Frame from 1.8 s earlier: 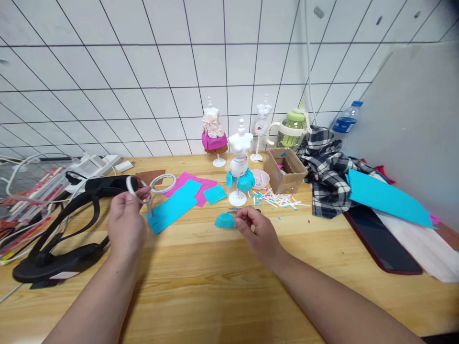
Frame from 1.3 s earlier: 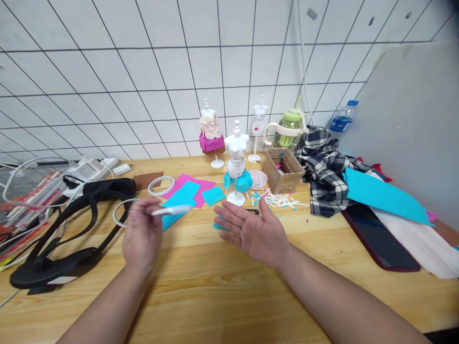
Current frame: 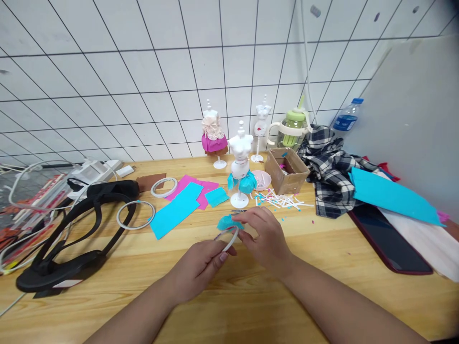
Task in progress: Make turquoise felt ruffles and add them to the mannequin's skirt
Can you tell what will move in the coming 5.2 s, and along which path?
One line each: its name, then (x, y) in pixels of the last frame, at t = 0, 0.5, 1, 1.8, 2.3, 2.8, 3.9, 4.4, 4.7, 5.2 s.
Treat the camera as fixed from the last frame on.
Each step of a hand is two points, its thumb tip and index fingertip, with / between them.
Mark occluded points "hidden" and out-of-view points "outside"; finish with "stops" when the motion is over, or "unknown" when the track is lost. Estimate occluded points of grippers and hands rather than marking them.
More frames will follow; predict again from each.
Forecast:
thin white tape roll: (227, 239) (212, 230) (213, 233) (220, 234) (217, 239) (173, 206) (172, 217) stops
left hand: (226, 253)/(233, 256) (220, 247)/(227, 235) (222, 250)/(225, 245) (221, 242)/(217, 256) (212, 241)/(203, 257) (177, 212)/(179, 225) (225, 242)/(223, 245) (217, 232)/(223, 237) (222, 238)/(231, 234) (225, 240)/(229, 241)
right hand: (239, 228)/(234, 223) (225, 239)/(226, 231) (228, 241)/(229, 236) (229, 236)/(229, 239) (225, 242)/(224, 247) (232, 234)/(232, 240) (230, 241)/(234, 244) (238, 229)/(239, 226) (231, 236)/(228, 234) (230, 236)/(229, 239)

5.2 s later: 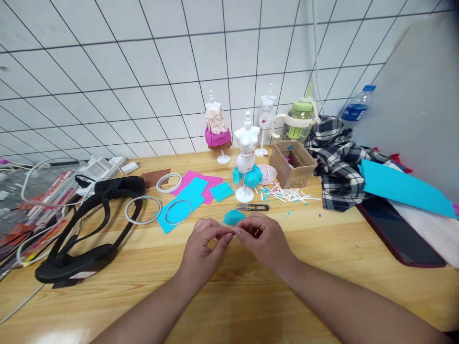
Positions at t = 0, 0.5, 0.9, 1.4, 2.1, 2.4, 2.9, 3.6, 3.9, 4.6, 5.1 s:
short strip of double-sided tape: (235, 230) (227, 232) (230, 233) (230, 235) (231, 231) (219, 224) (210, 223) (222, 220) (227, 222) (231, 225) (231, 229)
left hand: (232, 233)/(235, 234) (226, 231)/(227, 234) (228, 233)/(229, 238) (225, 236)/(224, 243) (224, 234)/(229, 235) (214, 228)/(218, 226) (208, 228)/(212, 225) (216, 228)/(224, 222) (220, 230)/(229, 225) (228, 230)/(232, 229) (228, 234)/(234, 233)
right hand: (237, 229)/(235, 232) (234, 236)/(225, 232) (235, 234)/(230, 232) (236, 236)/(230, 234) (240, 224)/(240, 225) (287, 195)/(292, 199) (291, 181)/(289, 180) (261, 204)/(252, 196) (234, 221)/(228, 220) (236, 224)/(231, 226) (235, 231)/(232, 229)

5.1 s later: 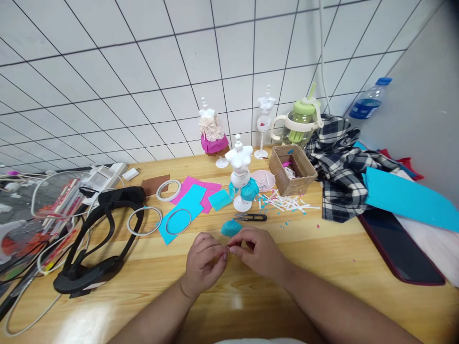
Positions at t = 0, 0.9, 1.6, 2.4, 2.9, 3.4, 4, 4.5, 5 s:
turquoise felt ruffle: (232, 228) (232, 228) (232, 228) (233, 228) (232, 228) (228, 241) (231, 244) (228, 246) (227, 245)
short strip of double-sided tape: (227, 247) (232, 239) (234, 242) hidden hidden hidden hidden hidden hidden
left hand: (224, 252)/(230, 252) (226, 249)/(235, 241) (226, 253)/(237, 242) (222, 228)/(223, 222) (231, 231)/(227, 230) (221, 246)/(231, 248) (226, 251)/(232, 254) (227, 255)/(233, 252) (225, 252)/(232, 253)
right hand: (231, 249)/(228, 247) (237, 240)/(233, 238) (238, 242)/(231, 242) (245, 219)/(239, 218) (245, 229)/(243, 210) (233, 265)/(233, 248) (231, 263)/(235, 256) (234, 257)/(236, 255) (233, 252)/(233, 246)

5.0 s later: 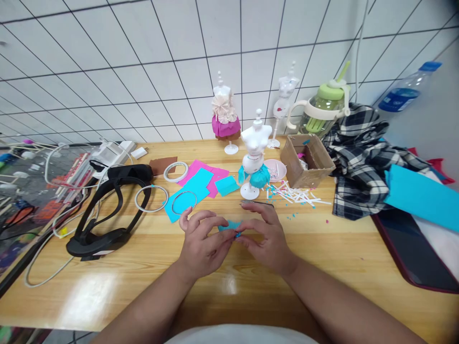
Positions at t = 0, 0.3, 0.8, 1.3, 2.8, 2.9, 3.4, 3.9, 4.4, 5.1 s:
turquoise felt ruffle: (231, 228) (233, 228) (235, 235) (233, 231) (263, 186) (261, 190) (259, 188) (260, 182) (262, 181) (253, 179)
white mannequin with turquoise skirt: (253, 159) (253, 159) (253, 159) (253, 159) (262, 157) (268, 158) (268, 159) (271, 154) (273, 155) (243, 152)
left hand: (229, 234)/(237, 236) (229, 232)/(232, 233) (228, 226)/(231, 231) (229, 233)/(231, 228) (256, 195)/(263, 200) (254, 196)/(260, 203) (252, 199)/(255, 212) (259, 199)/(254, 214) (260, 200)/(254, 216) (253, 192)/(256, 205)
right hand: (238, 235)/(238, 230) (239, 235)/(243, 217) (244, 234)/(243, 231) (247, 220)/(239, 219) (271, 185)/(269, 187) (272, 184)/(269, 188) (269, 183)/(270, 186) (271, 178)/(273, 183) (273, 179)/(274, 182) (279, 173)/(281, 170)

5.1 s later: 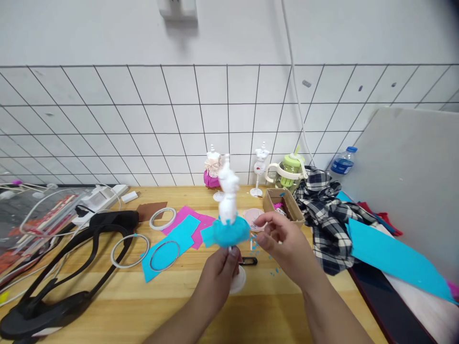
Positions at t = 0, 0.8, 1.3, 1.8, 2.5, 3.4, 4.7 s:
turquoise felt ruffle: (237, 232) (224, 224) (234, 233) (236, 236) (218, 228) (227, 236) (234, 241)
white mannequin with turquoise skirt: (228, 208) (219, 201) (233, 207) (233, 210) (209, 205) (221, 212) (229, 217)
left hand: (236, 245)/(240, 258) (226, 242)/(226, 255) (232, 248)/(235, 258) (234, 252)/(235, 263) (226, 243)/(231, 246) (236, 254)/(236, 258) (239, 260)/(239, 263)
right hand: (254, 231)/(258, 227) (225, 248)/(223, 238) (240, 244)/(241, 253) (240, 246)/(241, 259) (227, 258)/(225, 252) (233, 251)/(237, 255) (236, 249)/(241, 260)

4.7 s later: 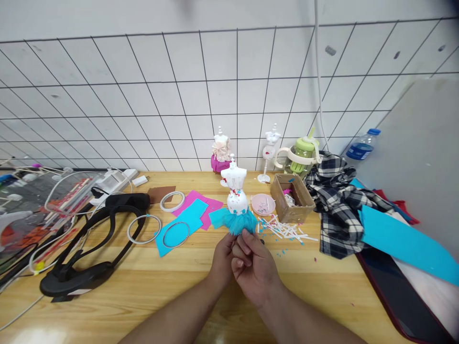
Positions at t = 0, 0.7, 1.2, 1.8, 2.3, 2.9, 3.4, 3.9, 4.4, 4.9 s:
turquoise felt ruffle: (242, 224) (221, 210) (232, 217) (228, 213) (242, 197) (246, 200) stops
white mannequin with turquoise skirt: (237, 201) (213, 189) (224, 197) (218, 192) (236, 179) (245, 184) (247, 188) stops
small turquoise felt rectangle: (217, 218) (217, 218) (217, 218) (217, 218) (217, 218) (217, 218) (217, 218) (224, 228) (220, 249) (219, 251)
left hand: (246, 242)/(246, 245) (229, 226)/(231, 235) (231, 228)/(234, 242) (227, 226)/(229, 238) (239, 205)/(242, 207) (243, 209)/(246, 208) (217, 232)/(222, 235) (213, 227)/(215, 227) (212, 235)/(216, 237) (214, 234)/(214, 214)
right hand: (244, 231)/(249, 242) (244, 234)/(248, 234) (250, 226)/(249, 223) (247, 233)/(235, 227) (258, 252)/(248, 248) (248, 262)/(241, 261) (252, 252)/(241, 246) (259, 247)/(248, 241) (224, 255)/(225, 228) (231, 262)/(227, 262)

